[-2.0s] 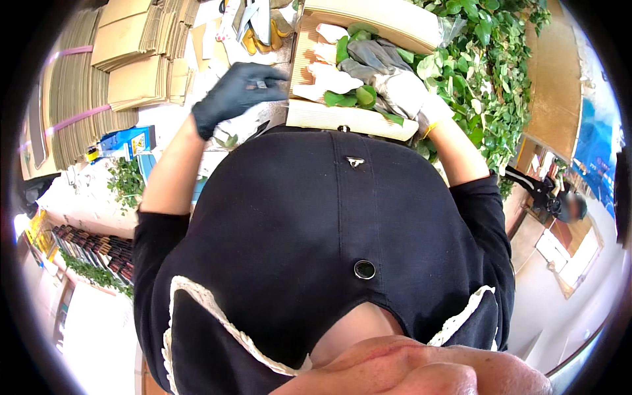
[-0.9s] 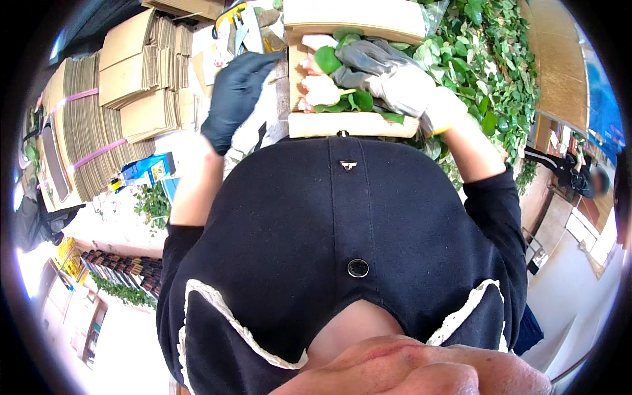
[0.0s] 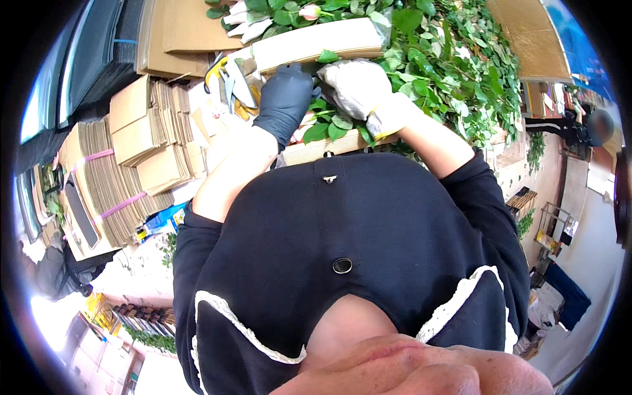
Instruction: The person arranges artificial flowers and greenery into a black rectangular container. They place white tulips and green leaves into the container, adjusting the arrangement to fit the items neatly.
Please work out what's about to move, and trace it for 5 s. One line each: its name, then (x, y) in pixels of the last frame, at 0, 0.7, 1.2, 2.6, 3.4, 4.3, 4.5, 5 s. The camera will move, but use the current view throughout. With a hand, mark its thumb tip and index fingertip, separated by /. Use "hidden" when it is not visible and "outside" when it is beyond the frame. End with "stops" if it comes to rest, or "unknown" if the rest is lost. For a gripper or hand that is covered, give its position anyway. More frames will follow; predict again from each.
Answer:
left hand: (301, 88)/(300, 83) (255, 138)/(257, 119) (289, 143)/(272, 95) (312, 125)/(315, 102) (307, 112)/(307, 85) (306, 107)/(308, 84) (307, 109)/(306, 83) (278, 127)/(275, 110)
right hand: (327, 86)/(328, 80) (332, 79)/(335, 76) (324, 96)/(307, 76) (320, 83)/(315, 76) (328, 5)/outside (324, 78)/(316, 67) (328, 81)/(320, 71) (324, 100)/(322, 94)

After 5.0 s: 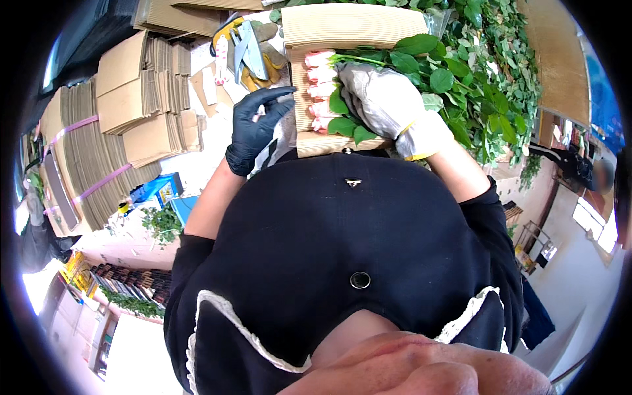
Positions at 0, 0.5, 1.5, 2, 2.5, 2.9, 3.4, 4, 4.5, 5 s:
corrugated cardboard wrap with roses: (354, 81) (354, 81) (354, 81) (354, 81) (354, 81) (354, 81) (354, 81) (354, 81) (346, 107) (350, 81)
flat cardboard divider: hidden hidden hidden hidden (354, 54) (402, 147) (336, 87) (330, 73) hidden hidden
left hand: (293, 107)/(293, 88) (328, 116)/(329, 85) (330, 116)/(331, 82) (339, 112)/(339, 89) (291, 73)/(300, 69) (323, 109)/(323, 75) (278, 101)/(286, 87) (314, 113)/(338, 80) (311, 105)/(330, 72) (299, 83)/(313, 66)
right hand: (351, 89)/(351, 81) (341, 74)/(350, 72) (349, 121)/(355, 114) (149, 81)/(139, 79) outside (411, 131)/(399, 102) (343, 89)/(359, 87) (350, 27)/(349, 5) (352, 144)/(349, 123) (334, 103)/(334, 89)

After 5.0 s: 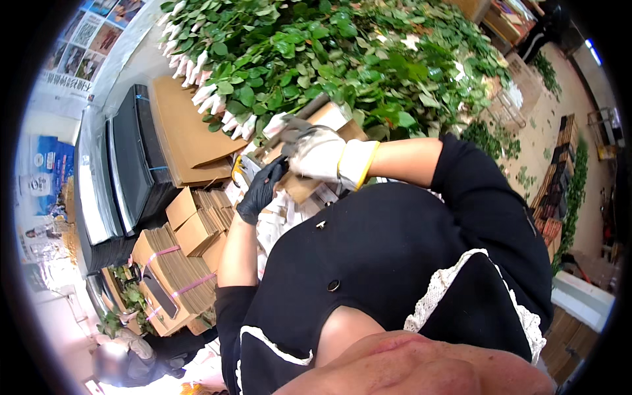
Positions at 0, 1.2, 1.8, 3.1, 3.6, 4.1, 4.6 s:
corrugated cardboard wrap with roses: (311, 150) (312, 152) (306, 156) stops
pile of white foam sleeves: (274, 245) (274, 245) (299, 286) (277, 310) stops
left hand: (286, 173)/(288, 158) (279, 189)/(273, 182) (304, 261)/(288, 258) (275, 253)/(255, 264) (324, 249)/(306, 250) (289, 219)/(285, 216) (261, 164)/(262, 160)
right hand: (304, 169)/(298, 162) (296, 174)/(284, 157) (291, 153)/(288, 146) (289, 155)/(287, 148) (292, 149)/(289, 143) (291, 156)/(287, 143) (301, 151)/(297, 140)

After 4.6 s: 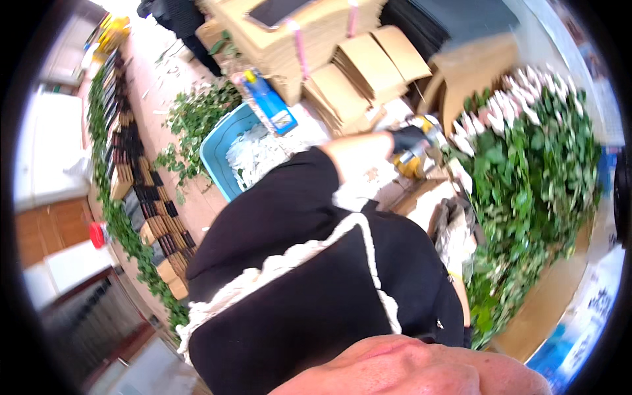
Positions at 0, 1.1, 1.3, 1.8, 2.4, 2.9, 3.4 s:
corrugated cardboard wrap with roses: (434, 207) (439, 219) stops
silver stapler: (417, 150) (361, 181) (358, 189) (379, 206) (384, 195) (416, 165) (414, 152)
left hand: (424, 148)/(424, 144) (340, 179)/(366, 167) (337, 187)/(361, 173) (361, 196)/(391, 183) (371, 180)/(394, 171) (405, 152)/(424, 148) (406, 143)/(418, 144)

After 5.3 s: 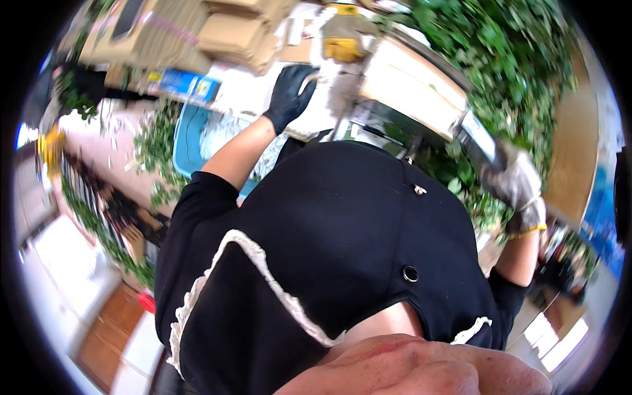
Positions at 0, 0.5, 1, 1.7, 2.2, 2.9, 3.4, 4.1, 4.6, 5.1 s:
corrugated cardboard wrap with roses: (415, 87) (415, 87) (415, 87) (415, 87) (415, 87) (415, 87) (415, 87) (408, 85) (408, 79) (476, 159)
silver stapler: (479, 140) (287, 83) stops
left hand: (316, 83)/(317, 69) (223, 94)/(222, 84) (227, 86)/(227, 75) (446, 125)/(466, 125) (432, 75)/(437, 73) (237, 104)/(236, 95) (217, 80)/(217, 81) (385, 55)/(376, 15) (348, 30)/(348, 12) unknown
right hand: (485, 157)/(481, 137) (296, 117)/(290, 108) (254, 98)/(255, 98) (409, 169)/(407, 160) (420, 157)/(418, 162) (220, 82)/(221, 71) (230, 108)/(234, 112) (422, 97)/(424, 95) (349, 64)/(346, 50) (468, 158)/(493, 134)

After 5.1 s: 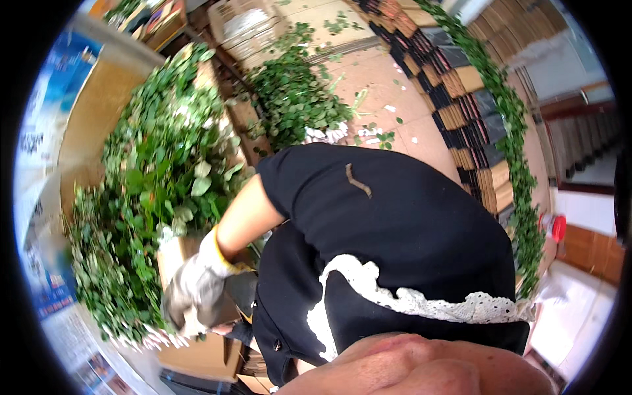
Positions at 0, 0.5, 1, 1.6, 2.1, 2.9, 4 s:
corrugated cardboard wrap with roses: (193, 276) (181, 200) (472, 130) (509, 180) (494, 158) hidden hidden
left hand: (122, 334)/(106, 336) (207, 238)/(170, 223) (436, 129)/(459, 105) (492, 170)/(502, 165) (432, 177)/(430, 174) (276, 291)/(273, 293) (278, 366)/(272, 379)
right hand: (205, 318)/(185, 321) (203, 191)/(204, 192) (474, 116)/(456, 112) (531, 184)/(522, 176) (501, 158)/(498, 163) (356, 149)/(350, 147) (236, 364)/(236, 361)

